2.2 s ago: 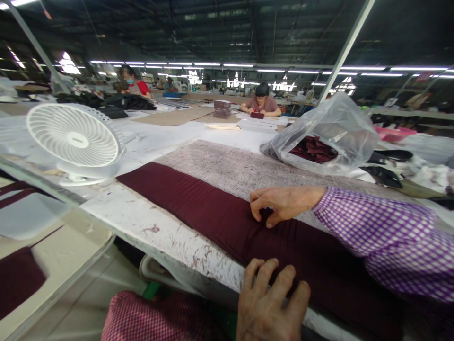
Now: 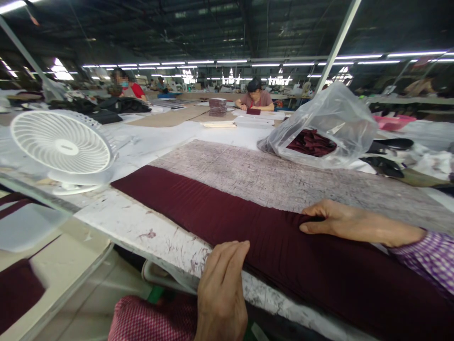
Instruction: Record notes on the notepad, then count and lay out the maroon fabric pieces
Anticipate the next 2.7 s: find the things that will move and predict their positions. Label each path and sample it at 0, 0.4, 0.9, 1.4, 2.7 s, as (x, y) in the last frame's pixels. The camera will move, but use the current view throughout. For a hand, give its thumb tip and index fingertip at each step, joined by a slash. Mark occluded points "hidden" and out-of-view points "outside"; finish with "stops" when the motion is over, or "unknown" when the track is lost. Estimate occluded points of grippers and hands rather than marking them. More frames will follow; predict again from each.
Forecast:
stack of maroon fabric pieces: (273, 241) (272, 240) (266, 238) (264, 237) (273, 242)
left hand: (233, 267)/(248, 245) (236, 265)/(252, 250) (242, 266)/(253, 248) (260, 273)/(267, 256) (242, 260)/(254, 243)
right hand: (300, 232)/(306, 239) (299, 230)/(305, 236) (301, 229)/(287, 208) (274, 222)/(262, 213) (314, 240)/(310, 244)

